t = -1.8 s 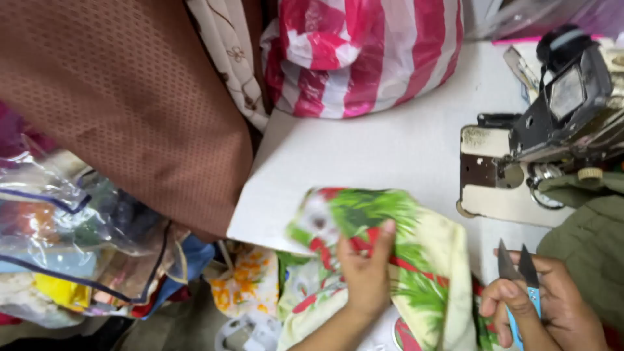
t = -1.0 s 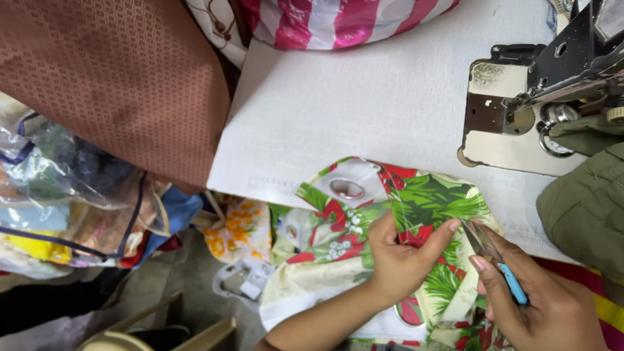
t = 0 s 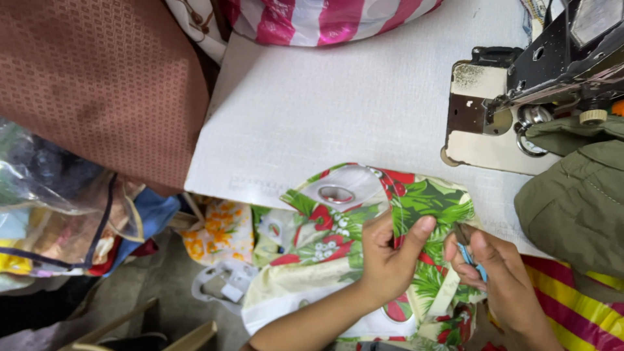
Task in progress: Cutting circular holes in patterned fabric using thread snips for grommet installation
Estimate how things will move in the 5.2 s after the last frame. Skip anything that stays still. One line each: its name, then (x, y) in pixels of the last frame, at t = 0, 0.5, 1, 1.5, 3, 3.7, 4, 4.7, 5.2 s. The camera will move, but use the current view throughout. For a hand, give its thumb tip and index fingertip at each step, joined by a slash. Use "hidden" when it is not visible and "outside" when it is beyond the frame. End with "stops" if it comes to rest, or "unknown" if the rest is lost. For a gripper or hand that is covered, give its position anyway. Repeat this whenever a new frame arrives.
red and green patterned curtain: (375, 249) (385, 255) (391, 263) (389, 266) (395, 270) (397, 270) (398, 272) (395, 270) (413, 278)
blue thread snips: (468, 253) (481, 247) (517, 259) (531, 260) (502, 278) (509, 292) (509, 295) (513, 303) (507, 316)
left hand: (429, 219)/(434, 225) (451, 234)/(432, 247) (462, 249)/(447, 253) (471, 265)/(424, 269) (468, 267)/(463, 268) (448, 254)/(412, 261) (445, 258)/(402, 264) (448, 273)/(413, 294) (465, 285)/(484, 271)
right hand: (477, 232)/(445, 260) (497, 239)/(455, 254) (478, 244)/(483, 273) (488, 260)/(504, 270) (474, 294)/(538, 286) (476, 300)/(511, 290) (475, 301)/(509, 295) (488, 306)/(514, 293) (488, 313)/(507, 311)

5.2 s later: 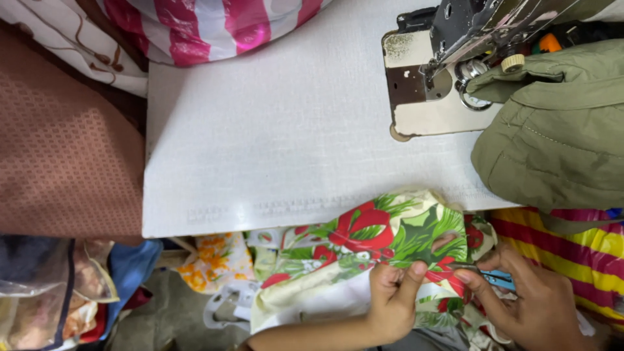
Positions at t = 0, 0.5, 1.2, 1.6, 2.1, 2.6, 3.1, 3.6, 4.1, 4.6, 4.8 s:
red and green patterned curtain: (380, 268) (386, 273) (388, 272) (385, 271) (385, 270) (379, 251) (389, 223) (355, 229) (368, 220) stops
blue thread snips: (485, 275) (491, 283) (490, 279) (491, 272) (482, 272) (470, 237) (496, 81) (508, 125) (472, 227) (458, 224) (460, 225)
left hand: (427, 263)/(446, 242) (436, 272)/(448, 267) (438, 259)/(448, 233) (432, 258)/(425, 235) (431, 254)/(422, 234) (409, 215)/(410, 228) (375, 295)/(385, 299) (265, 171)/(283, 156) (414, 204)/(411, 203) (420, 202)/(414, 202) (422, 203)/(418, 208)
right hand: (466, 277)/(484, 270) (471, 284)/(490, 280) (475, 280)/(486, 276) (473, 278)/(492, 265) (458, 264)/(473, 275) (418, 254)/(434, 201) (411, 71)/(465, 31) (484, 126)/(468, 125) (458, 236)/(456, 201) (453, 223)/(446, 198) (453, 226)/(444, 206)

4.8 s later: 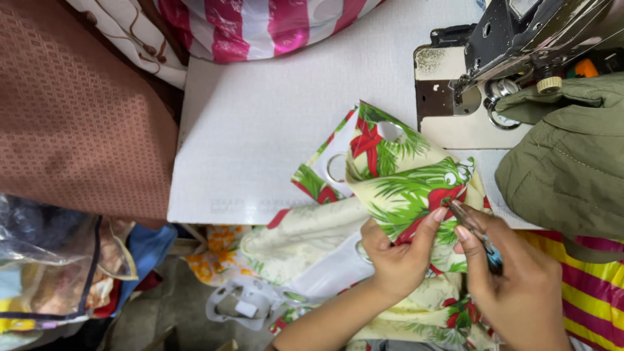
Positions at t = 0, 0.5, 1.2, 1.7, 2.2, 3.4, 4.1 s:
red and green patterned curtain: (382, 224) (379, 221) (388, 222) (391, 223) (395, 226) stops
blue thread snips: (476, 234) (467, 218) (517, 230) (512, 226) (513, 230) (482, 242) (487, 251)
left hand: (440, 208)/(436, 213) (426, 223)/(427, 239) (453, 224)/(445, 233) (456, 231)/(442, 240) (458, 237)/(447, 246) (445, 233)/(434, 245) (429, 228)/(400, 244)
right hand: (469, 234)/(462, 215) (465, 213)/(466, 244) (478, 221)/(485, 248) (477, 228)/(488, 243) (468, 238)/(490, 244) (461, 263)/(506, 239) (458, 261)/(498, 245)

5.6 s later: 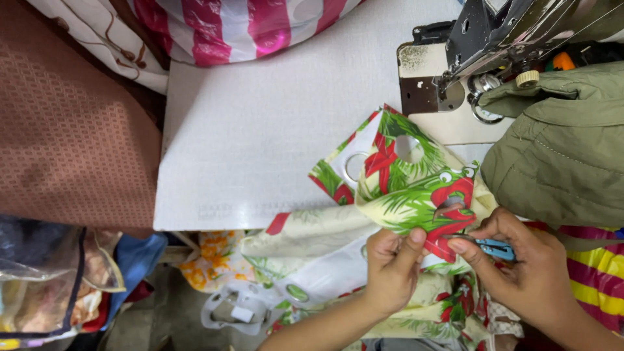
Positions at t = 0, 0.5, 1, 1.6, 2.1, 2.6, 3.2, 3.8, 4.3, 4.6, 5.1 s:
red and green patterned curtain: (385, 224) (389, 229) (391, 229) (393, 224) (403, 212) (373, 215) (386, 217) (383, 222) stops
blue thread snips: (483, 246) (487, 253) (487, 259) (575, 274) (562, 168) (510, 34) (483, 237) (470, 236) (461, 247) (458, 244) (468, 233)
left hand: (420, 231)/(420, 258) (436, 235)/(431, 267) (444, 237)/(460, 215) (441, 216)/(473, 202) (396, 248)/(399, 203) (272, 181)/(276, 146) (435, 204)/(429, 213) (432, 209)/(426, 218) (405, 218)/(418, 231) (421, 207)/(425, 212) (438, 218)/(427, 230)
right hand: (456, 246)/(479, 247) (465, 246)/(484, 256) (463, 245)/(472, 253) (547, 256)/(576, 226) (506, 139)/(518, 146) (475, 43)/outside (471, 246)/(464, 203) (460, 235)/(461, 260) (458, 220)/(451, 254) (471, 226)/(434, 241) (464, 217)/(468, 249)

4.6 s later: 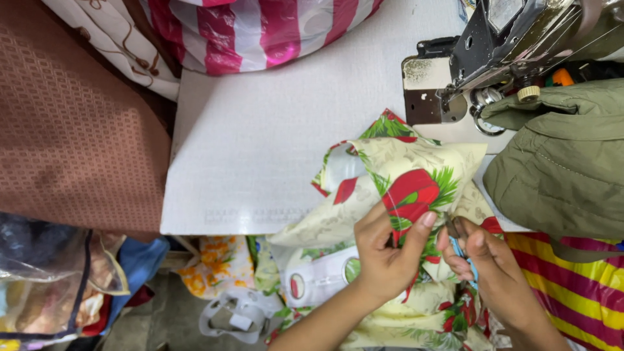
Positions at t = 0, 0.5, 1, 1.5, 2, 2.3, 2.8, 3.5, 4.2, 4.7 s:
blue thread snips: (462, 252) (471, 241) (490, 243) (501, 240) (497, 243) (486, 240) (463, 258) (473, 255) (479, 256) (482, 251)
left hand: (427, 214)/(431, 220) (444, 225)/(433, 237) (448, 237)/(437, 242) (451, 243)/(431, 249) (457, 251)/(435, 257) (451, 259)/(423, 258) (443, 248)/(419, 252) (422, 227)/(429, 230) (425, 229)/(426, 240) (430, 230)/(437, 221)
right hand: (475, 234)/(438, 248) (468, 225)/(471, 257) (476, 236)/(475, 266) (462, 234)/(486, 262) (463, 253)/(467, 250) (459, 252)/(456, 244) (446, 275)/(490, 255) (450, 272)/(481, 248) (452, 270)/(474, 251) (456, 256)/(480, 249)

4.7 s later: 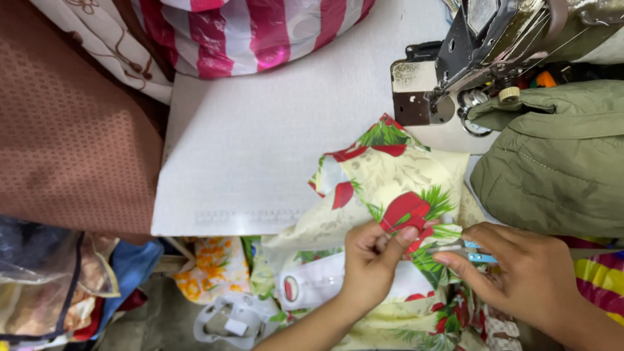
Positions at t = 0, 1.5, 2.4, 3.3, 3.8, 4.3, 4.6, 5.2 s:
red and green patterned curtain: (380, 232) (383, 227) (386, 222) (385, 207) (399, 213) (397, 213) stops
blue thread snips: (466, 251) (464, 264) (492, 206) (500, 214) (496, 271) (460, 257) stops
left hand: (414, 230)/(421, 220) (409, 251)/(418, 232) (437, 287)/(424, 206) (391, 214)/(410, 197) (443, 232)/(426, 252) (427, 226)/(412, 251) (436, 232)/(433, 266) (424, 227)/(424, 246)
right hand: (441, 256)/(464, 249) (444, 258)/(478, 270) (438, 205)/(454, 194) (492, 218)/(467, 191) (480, 273)/(475, 229) (456, 267)/(447, 228) (472, 244)/(439, 268) (461, 248)/(442, 269)

